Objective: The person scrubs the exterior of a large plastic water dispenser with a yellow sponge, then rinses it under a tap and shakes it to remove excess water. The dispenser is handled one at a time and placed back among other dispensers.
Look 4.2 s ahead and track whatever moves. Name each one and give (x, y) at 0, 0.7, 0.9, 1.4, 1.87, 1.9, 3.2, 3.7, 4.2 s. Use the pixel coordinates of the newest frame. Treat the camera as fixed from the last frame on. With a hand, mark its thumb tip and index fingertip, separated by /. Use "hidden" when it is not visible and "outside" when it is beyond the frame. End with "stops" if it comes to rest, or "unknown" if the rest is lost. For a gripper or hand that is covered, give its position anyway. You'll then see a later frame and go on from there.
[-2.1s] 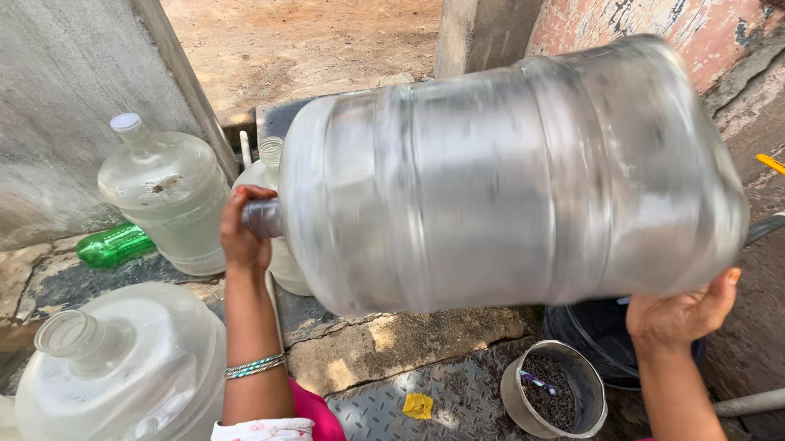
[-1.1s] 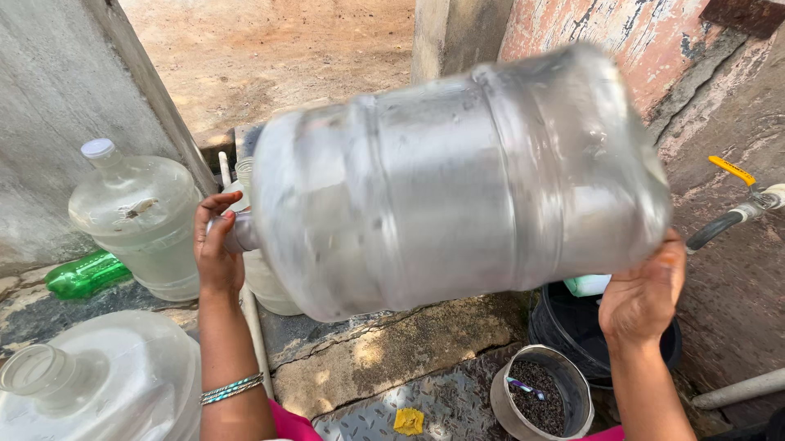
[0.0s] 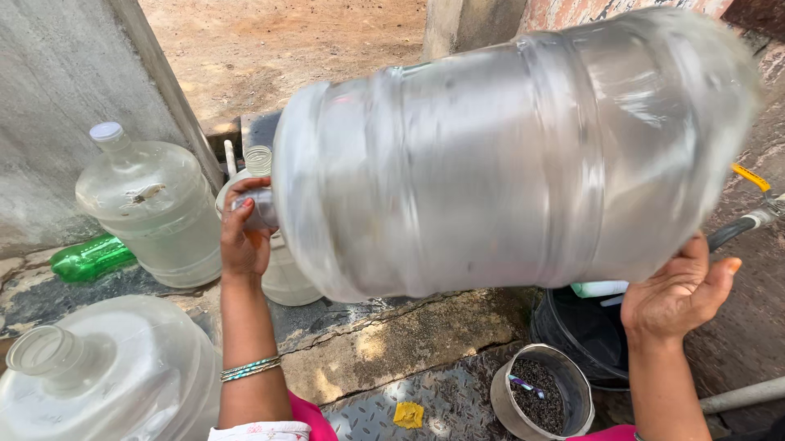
clear water dispenser jug with blue and white tap: (497, 165) (430, 307) (433, 271) (486, 219) (430, 302) (436, 290) (453, 195) (456, 230) (400, 302)
left hand: (245, 204)/(254, 189) (286, 243)/(279, 271) (276, 231)/(279, 245) (265, 211)/(270, 209) (289, 240)/(284, 253) (285, 233)/(282, 243) (242, 214)/(239, 204) (269, 212)/(268, 216) (360, 206)/(334, 196)
right hand: (716, 266)/(662, 219) (540, 276)/(538, 287) (559, 275)/(556, 277) (679, 271)/(659, 239) (543, 272)/(555, 290) (554, 270)/(564, 280) (616, 275)/(623, 232) (636, 256)/(606, 241) (519, 278)/(519, 277)

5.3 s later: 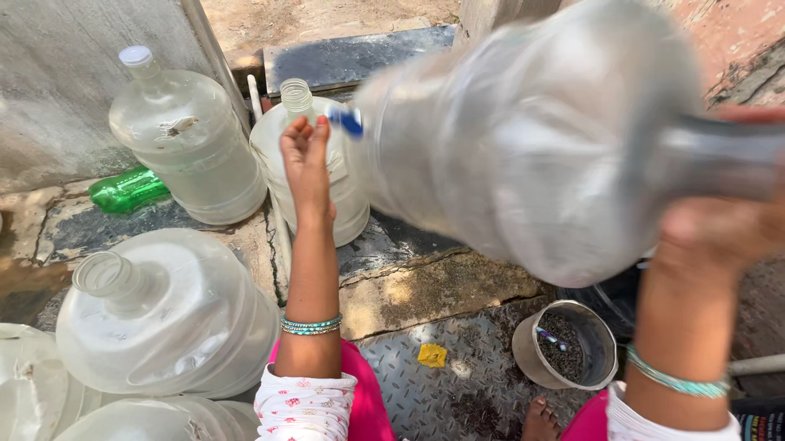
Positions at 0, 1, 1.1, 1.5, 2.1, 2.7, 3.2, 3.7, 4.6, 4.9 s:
clear water dispenser jug with blue and white tap: (527, 141) (540, 109) (565, 112) (482, 229) (528, 128) (479, 271) (559, 124) (464, 271) (461, 252) (498, 170)
left hand: (330, 125)/(313, 117) (383, 170)/(327, 65) (394, 186)/(323, 48) (404, 162)/(355, 169) (325, 145)/(323, 99) (390, 204)/(357, 210) (391, 199)/(341, 97) (391, 203)/(358, 201) (390, 179)/(349, 188) (341, 146)/(334, 127)
right hand: (663, 146)/(703, 104) (710, 196)/(676, 176) (746, 183)/(709, 158) (631, 251)/(613, 269) (781, 199)/(742, 188) (632, 231)/(626, 256) (743, 192)/(714, 181) (616, 246)/(603, 267) (609, 253)/(592, 272) (682, 212)/(661, 214)

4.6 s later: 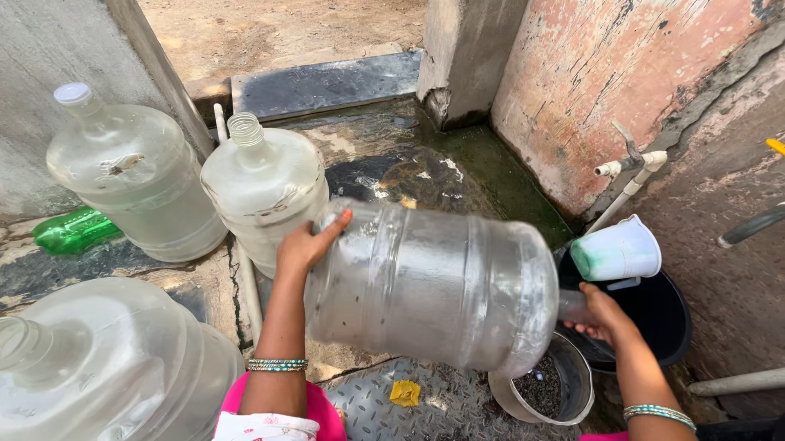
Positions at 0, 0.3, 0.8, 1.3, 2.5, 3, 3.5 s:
clear water dispenser jug with blue and white tap: (432, 285) (461, 206) (486, 177) (435, 262) (488, 177) (464, 261) (508, 217)
left hand: (350, 215)/(311, 221) (281, 190)/(285, 163) (351, 224)/(299, 149) (330, 212)/(305, 220) (225, 191)/(271, 167) (356, 221)/(317, 216) (283, 188)/(301, 176)
right hand: (587, 283)/(571, 302) (657, 246)/(635, 246) (656, 250)/(632, 245) (601, 274)/(584, 284) (718, 252)/(690, 239) (626, 272)/(618, 284) (746, 278)/(747, 248)

